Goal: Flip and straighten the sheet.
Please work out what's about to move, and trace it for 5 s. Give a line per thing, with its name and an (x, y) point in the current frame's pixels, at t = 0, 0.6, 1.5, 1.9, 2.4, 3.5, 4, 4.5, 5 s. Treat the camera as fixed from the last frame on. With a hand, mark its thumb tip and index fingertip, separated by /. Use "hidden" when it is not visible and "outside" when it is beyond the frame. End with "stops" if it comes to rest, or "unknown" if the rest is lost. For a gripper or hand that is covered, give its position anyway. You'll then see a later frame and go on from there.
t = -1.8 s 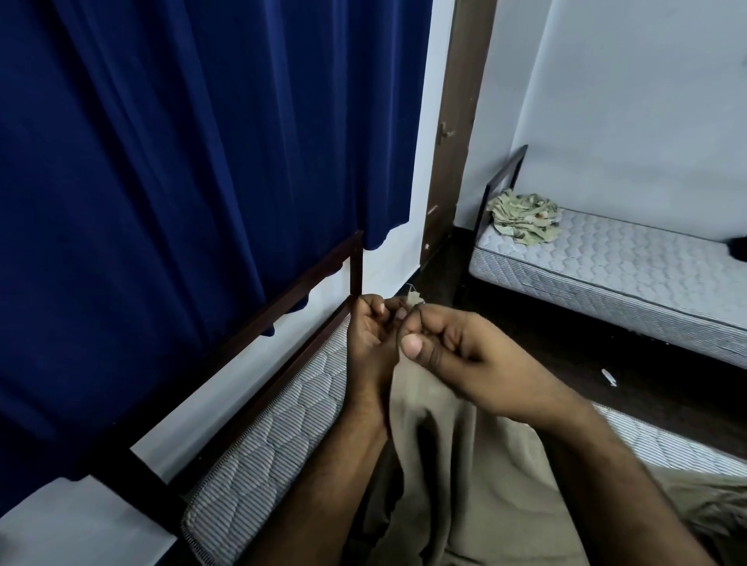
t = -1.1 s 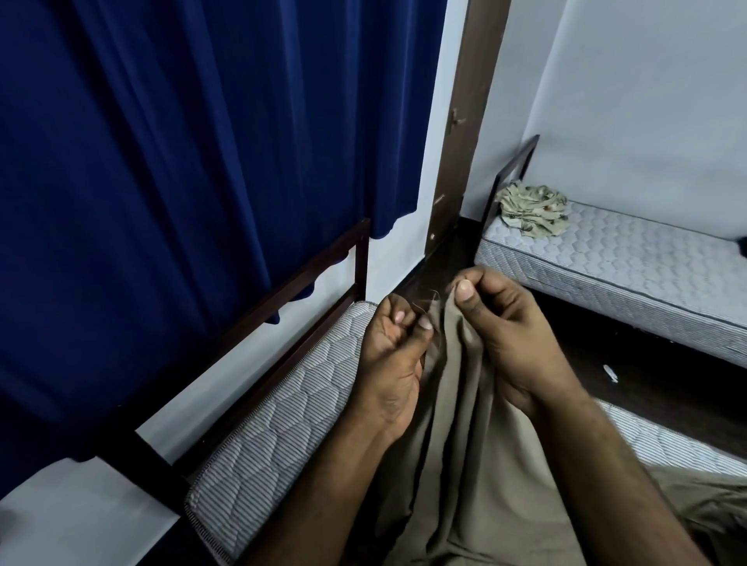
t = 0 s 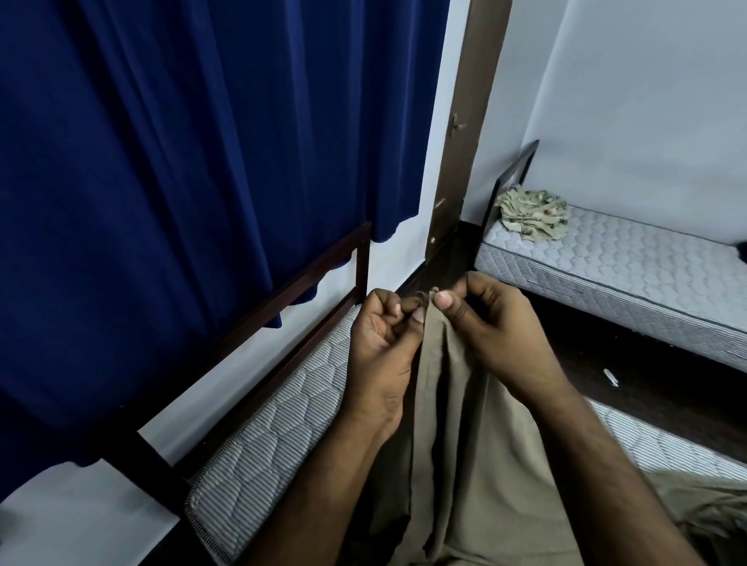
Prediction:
khaki bed sheet: (473, 467) (481, 423) (534, 341) (539, 369) (518, 352) (486, 340) (506, 352) (517, 365) (504, 369)
left hand: (424, 313)/(401, 316) (418, 203)/(399, 206) (496, 193)/(469, 162) (517, 209)/(492, 238) (399, 216)/(422, 211) (396, 248)/(393, 279) (458, 274)/(449, 285) (440, 281)/(441, 277) (429, 296)/(441, 279)
right hand: (435, 291)/(451, 312) (437, 227)/(458, 256) outside/(486, 41) (514, 21)/(481, 67) (500, 33)/(485, 81) (538, 25)/(519, 63) (516, 37)/(499, 83) (522, 29)/(500, 81) (492, 31)/(494, 98)

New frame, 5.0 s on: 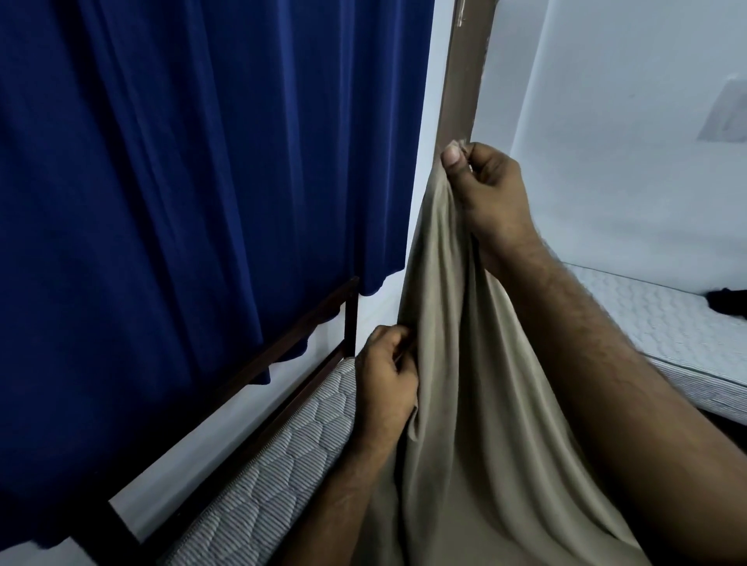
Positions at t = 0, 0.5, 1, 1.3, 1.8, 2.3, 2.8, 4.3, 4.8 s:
khaki bed sheet: (479, 420) (472, 420) (404, 407) (410, 433) (406, 453) (425, 490) (430, 475) (448, 479) (448, 477)
left hand: (409, 351)/(419, 335) (399, 340)/(411, 336) (285, 275)/(288, 272) (292, 295)/(295, 290) (296, 302)/(288, 297) (355, 299)/(364, 290) (381, 303)/(383, 300) (407, 361)/(384, 362) (402, 367)/(382, 358)
right hand: (445, 140)/(453, 185) (439, 153)/(445, 193) (476, 197)/(469, 216) (440, 240)/(443, 275) (428, 248)/(418, 275) (357, 351)/(374, 308) (414, 293)/(410, 288) (456, 239)/(438, 234) (454, 239)/(440, 239)

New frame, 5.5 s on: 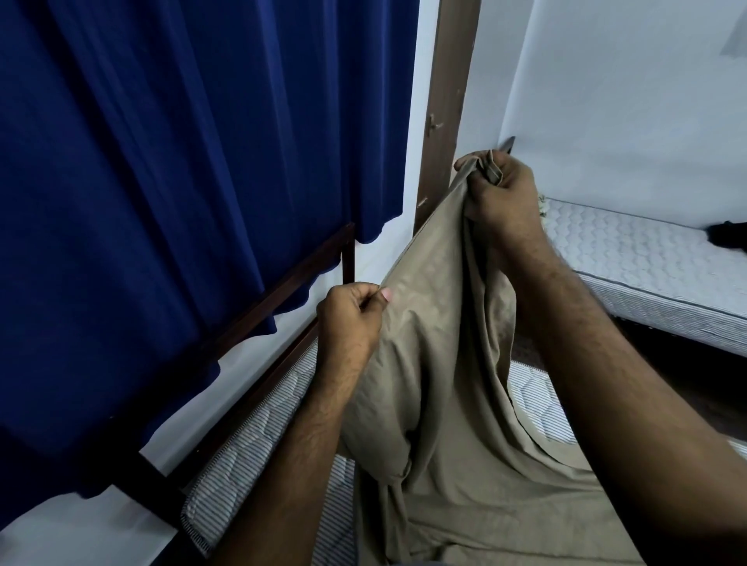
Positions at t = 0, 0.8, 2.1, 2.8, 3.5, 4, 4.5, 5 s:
khaki bed sheet: (449, 403) (439, 433) (447, 416) (430, 453) (436, 446) (446, 427) (449, 418) (446, 406)
left hand: (386, 287)/(387, 301) (400, 256)/(410, 253) (384, 276)/(381, 280) (365, 276)/(368, 267) (385, 275)/(372, 251) (374, 287)/(367, 283) (395, 300)/(374, 317) (368, 291)/(367, 294)
right hand: (472, 172)/(455, 170) (390, 261)/(390, 249) (442, 190)/(440, 198) (395, 260)/(391, 293) (392, 246)/(403, 250) (444, 203)/(441, 212) (457, 175)/(455, 187) (462, 175)/(459, 186)

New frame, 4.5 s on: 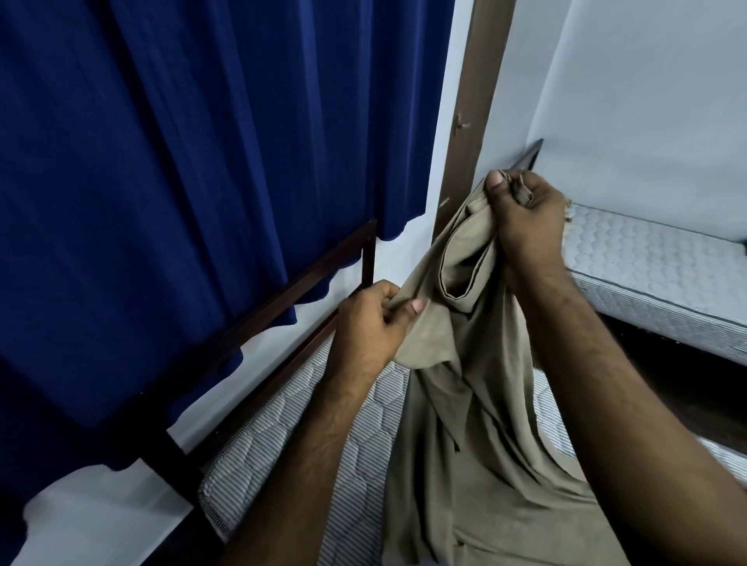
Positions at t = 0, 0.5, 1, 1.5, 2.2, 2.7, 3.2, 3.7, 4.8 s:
khaki bed sheet: (473, 414) (470, 402) (468, 439) (439, 437) (433, 458) (429, 454) (431, 454) (433, 454) (459, 374)
left hand: (423, 296)/(401, 311) (397, 286)/(395, 289) (476, 308)/(476, 319) (371, 307)/(377, 299) (398, 298)/(407, 295) (377, 298)/(397, 301) (384, 292)/(406, 298) (392, 286)/(411, 283) (516, 170)/(471, 180)
right hand: (493, 175)/(490, 187) (497, 176)/(494, 186) (441, 203)/(441, 221) (422, 258)/(454, 274) (400, 291)/(398, 285) (409, 288)/(404, 293) (418, 301)/(398, 293) (421, 298)/(405, 285) (514, 172)/(500, 175)

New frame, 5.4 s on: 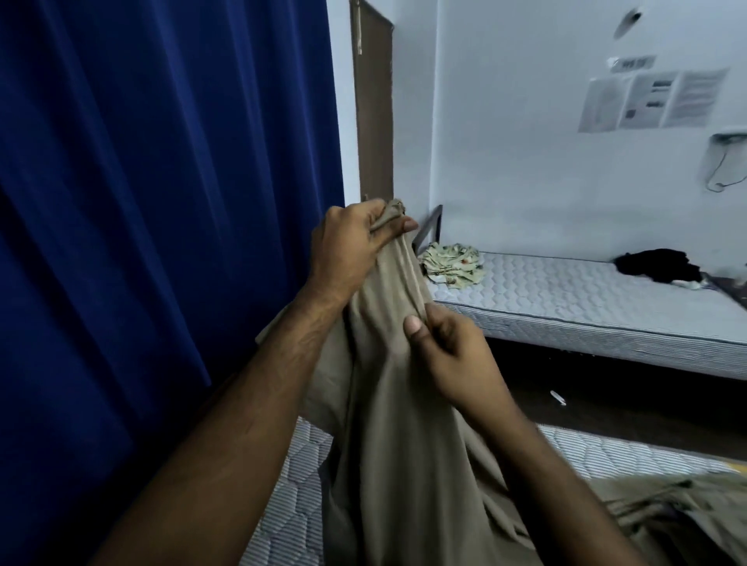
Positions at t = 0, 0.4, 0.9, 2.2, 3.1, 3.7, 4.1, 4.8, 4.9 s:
khaki bed sheet: (403, 432) (420, 435) (409, 445) (354, 491) (329, 479) stops
left hand: (420, 212)/(372, 238) (422, 206)/(408, 235) (390, 207)/(339, 239) (290, 245)/(299, 276) (288, 276)/(307, 309) (280, 262)/(274, 293) (282, 267)/(282, 294) (254, 255)/(254, 285) (253, 254)/(259, 280)
right hand: (405, 320)/(425, 345) (435, 314)/(457, 339) (424, 320)/(445, 350) (329, 399)/(329, 397) (310, 384)/(300, 387) (326, 369)/(323, 374) (307, 387)/(310, 388) (333, 375)/(346, 354) (339, 376)/(348, 358)

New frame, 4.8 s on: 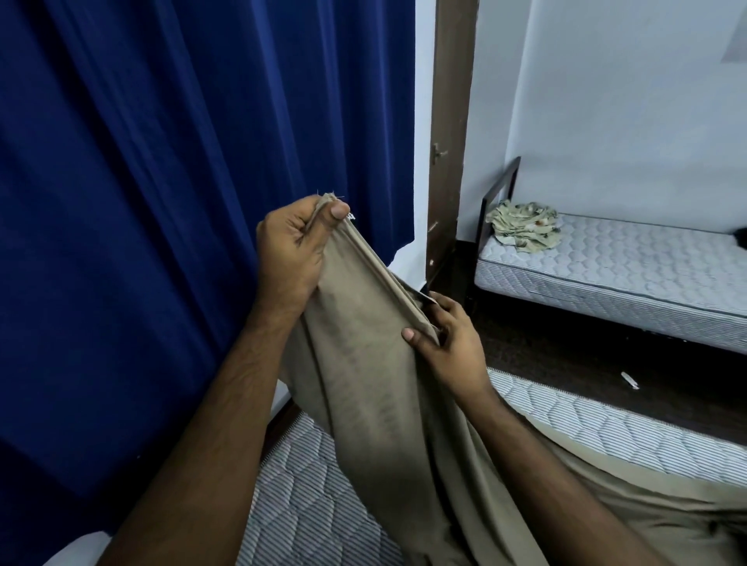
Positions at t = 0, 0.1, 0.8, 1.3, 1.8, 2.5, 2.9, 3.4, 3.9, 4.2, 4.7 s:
khaki bed sheet: (403, 432) (404, 433) (428, 434) (431, 438) (426, 432) (421, 438) (445, 443) (478, 444) (477, 437) (456, 431) (459, 437)
left hand: (340, 197)/(337, 230) (339, 197)/(342, 226) (335, 204)/(307, 247) (343, 215)/(324, 257) (355, 216)/(363, 235) (442, 221)/(409, 254) (454, 259)/(455, 278) (472, 372)/(479, 392) (376, 313)/(377, 312) (332, 267)/(342, 273) (378, 259)/(383, 262)
right hand: (405, 330)/(418, 311) (410, 332)/(420, 315) (436, 319)/(440, 342) (451, 314)/(445, 342) (452, 321)/(464, 340) (430, 319)/(421, 322) (471, 313)/(455, 302) (523, 290)/(496, 279) (540, 310)/(526, 309) (536, 301)/(514, 308) (557, 286)/(541, 295)

